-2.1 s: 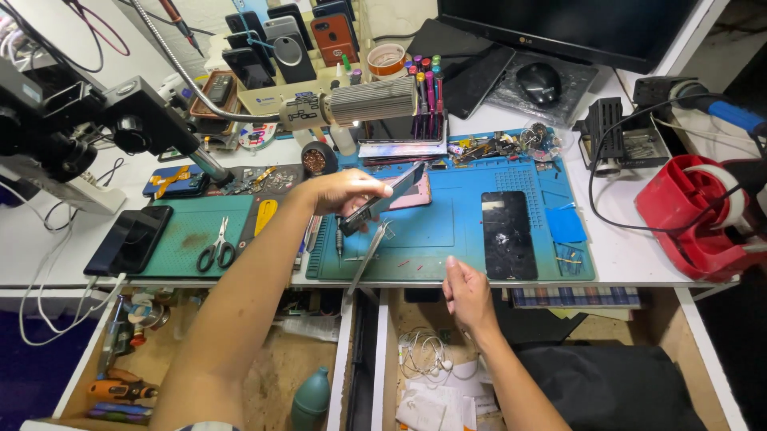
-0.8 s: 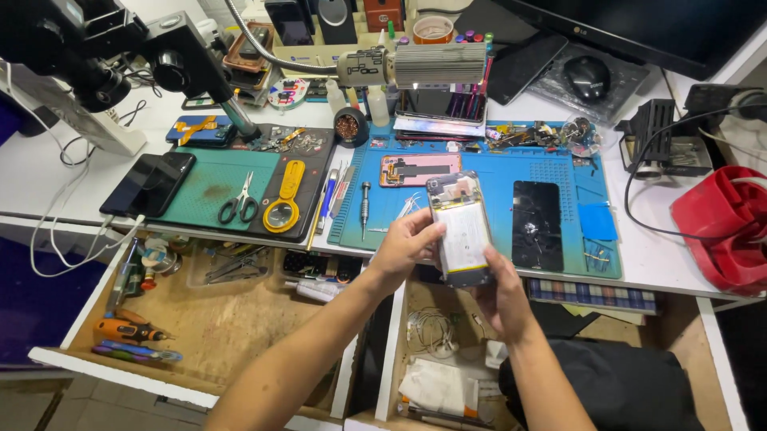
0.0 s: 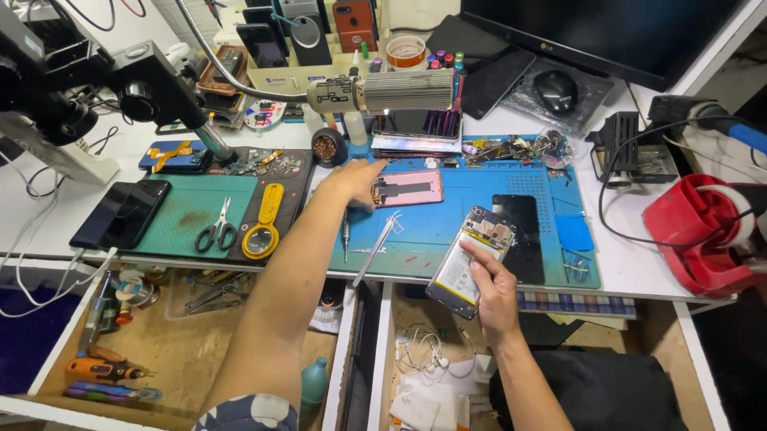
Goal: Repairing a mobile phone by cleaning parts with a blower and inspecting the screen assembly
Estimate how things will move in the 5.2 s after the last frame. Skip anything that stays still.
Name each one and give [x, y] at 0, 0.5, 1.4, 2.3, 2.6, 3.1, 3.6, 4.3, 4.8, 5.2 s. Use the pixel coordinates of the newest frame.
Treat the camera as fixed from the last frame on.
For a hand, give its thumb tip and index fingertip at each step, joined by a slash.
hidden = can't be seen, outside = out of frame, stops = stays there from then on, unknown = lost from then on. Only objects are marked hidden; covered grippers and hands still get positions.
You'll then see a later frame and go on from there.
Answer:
opened phone body with exposed battery: [471, 261] [474, 260] [481, 244] [457, 253] [455, 259] [452, 264] [434, 276] [448, 266] [457, 262] [458, 264]
red phone back cover with pink inside: [406, 188] [393, 171] [425, 242] [414, 289] [427, 279] [430, 274] [391, 267] [419, 265] [437, 264] [439, 265]
left hand: [372, 210]/[385, 160] [357, 207]/[360, 157] [370, 259]/[367, 178] [402, 282]/[405, 277] [430, 303]/[424, 250] [427, 307]/[424, 246] [411, 311]/[385, 226] [440, 303]/[404, 239] [445, 302]/[424, 237] [443, 306]/[422, 236]
right hand: [472, 264]/[465, 240] [475, 263]/[465, 247] [462, 257]/[458, 262] [429, 279]/[422, 282] [429, 274]/[418, 285] [432, 279]/[424, 298] [429, 292]/[413, 283] [433, 284]/[465, 241] [439, 284]/[440, 257] [441, 286]/[444, 248]

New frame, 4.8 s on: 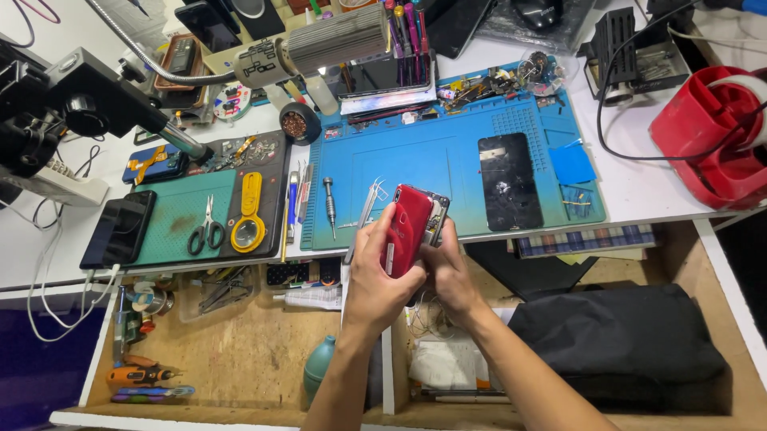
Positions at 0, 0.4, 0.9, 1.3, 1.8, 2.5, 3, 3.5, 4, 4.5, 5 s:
opened phone body with exposed battery: [434, 224] [437, 225] [430, 231] [410, 249] [407, 241] [392, 234] [382, 234] [375, 221] [339, 229] stops
red phone back cover with pink inside: [406, 231] [407, 232] [402, 235] [377, 239] [315, 257] [396, 282] [410, 269] [425, 255] [395, 271] [466, 221] [473, 225]
left hand: [423, 269]/[392, 204] [422, 273]/[388, 203] [418, 277]/[383, 205] [404, 265]/[363, 209] [316, 265]/[323, 221] [392, 284]/[400, 266] [407, 269]/[412, 264] [423, 252]/[426, 252] [391, 274]/[401, 262] [390, 232]/[392, 219] [394, 222]/[392, 224]
right hand: [418, 250]/[417, 221] [418, 253]/[418, 211] [415, 250]/[412, 212] [426, 236]/[421, 209] [445, 224]/[457, 188] [461, 216]/[481, 182] [448, 223]/[461, 190] [464, 219]/[466, 189] [463, 211]/[471, 185] [458, 223]/[441, 193] [485, 211]/[442, 198]

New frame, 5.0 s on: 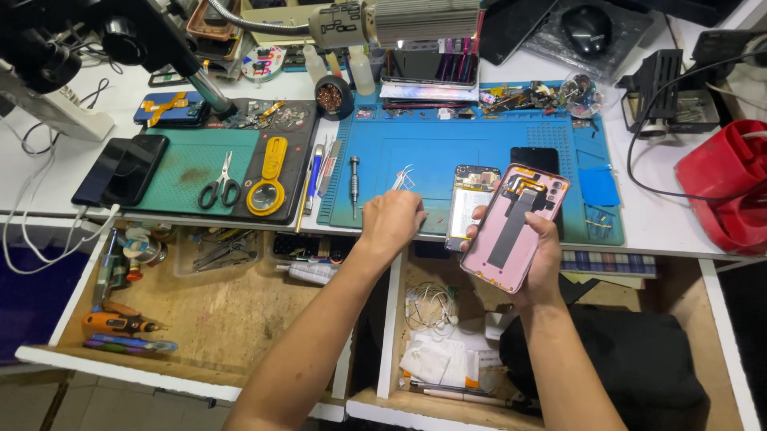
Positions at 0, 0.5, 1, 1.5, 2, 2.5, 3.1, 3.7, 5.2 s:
red phone back cover with pink inside: [514, 227] [504, 232] [466, 245] [461, 249] [463, 249] [463, 259] [461, 277] [459, 286] [473, 253]
tiny phone side button: hidden [398, 206] [427, 221] [428, 217] [420, 223] [388, 211] [418, 205] [407, 236] [401, 235]
left hand: [420, 214]/[417, 216] [412, 205]/[413, 206] [428, 224]/[424, 219] [427, 222]/[422, 209] [416, 228]/[417, 210] [388, 220]/[390, 196] [412, 207]/[417, 200] [408, 240]/[407, 239] [401, 239]/[397, 232]
right hand: [531, 216]/[487, 197] [516, 218]/[472, 203] [462, 238]/[429, 228] [459, 236]/[427, 230] [476, 233]/[424, 232] [494, 224]/[420, 253] [496, 227]/[419, 266] [481, 230]/[413, 274] [527, 239]/[441, 236]

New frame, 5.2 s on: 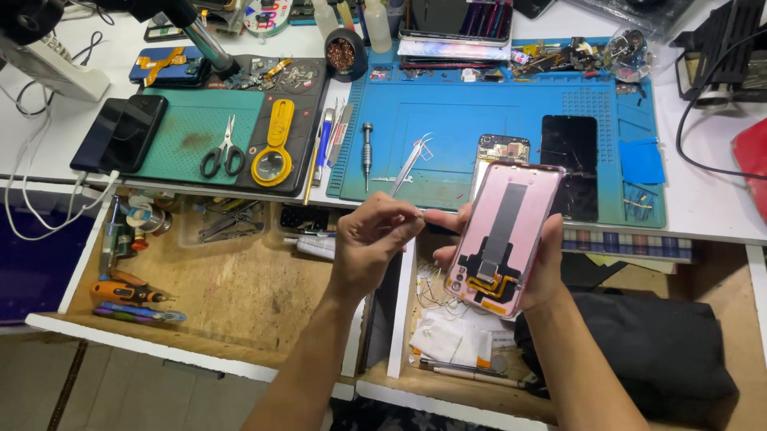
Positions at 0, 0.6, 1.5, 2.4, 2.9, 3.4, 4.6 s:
red phone back cover with pink inside: [505, 239] [496, 248] [509, 244] [512, 252] [510, 253] [499, 247] [489, 228]
tiny phone side button: [422, 215] [440, 225] [433, 224] [442, 233] [440, 226] [439, 225] [385, 202]
left hand: [421, 220]/[418, 212] [444, 229]/[446, 224] [428, 225]/[432, 221] [438, 233]/[440, 227] [435, 231]/[442, 226] [433, 223]/[439, 220] [383, 207]/[386, 206]
right hand: [571, 227]/[468, 218] [546, 240]/[450, 225] [570, 242]/[450, 222] [576, 249]/[450, 230] [570, 245]/[443, 224] [560, 231]/[437, 232] [535, 227]/[451, 197]

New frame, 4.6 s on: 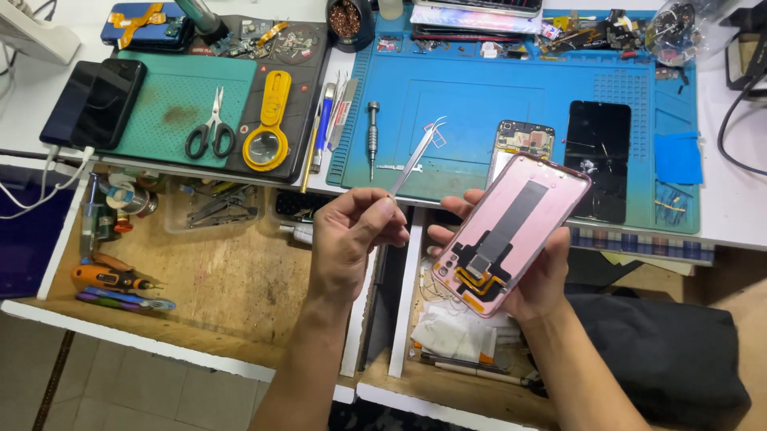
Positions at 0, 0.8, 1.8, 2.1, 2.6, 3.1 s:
left hand: [391, 203]/[394, 201] [455, 229]/[455, 227] [453, 234]/[450, 231] [451, 235]/[448, 237] [449, 234]/[451, 234] [435, 232]/[437, 236]
right hand: [569, 237]/[468, 194] [534, 257]/[478, 193] [535, 246]/[475, 199] [544, 222]/[474, 201] [529, 225]/[466, 203] [525, 231]/[472, 207]

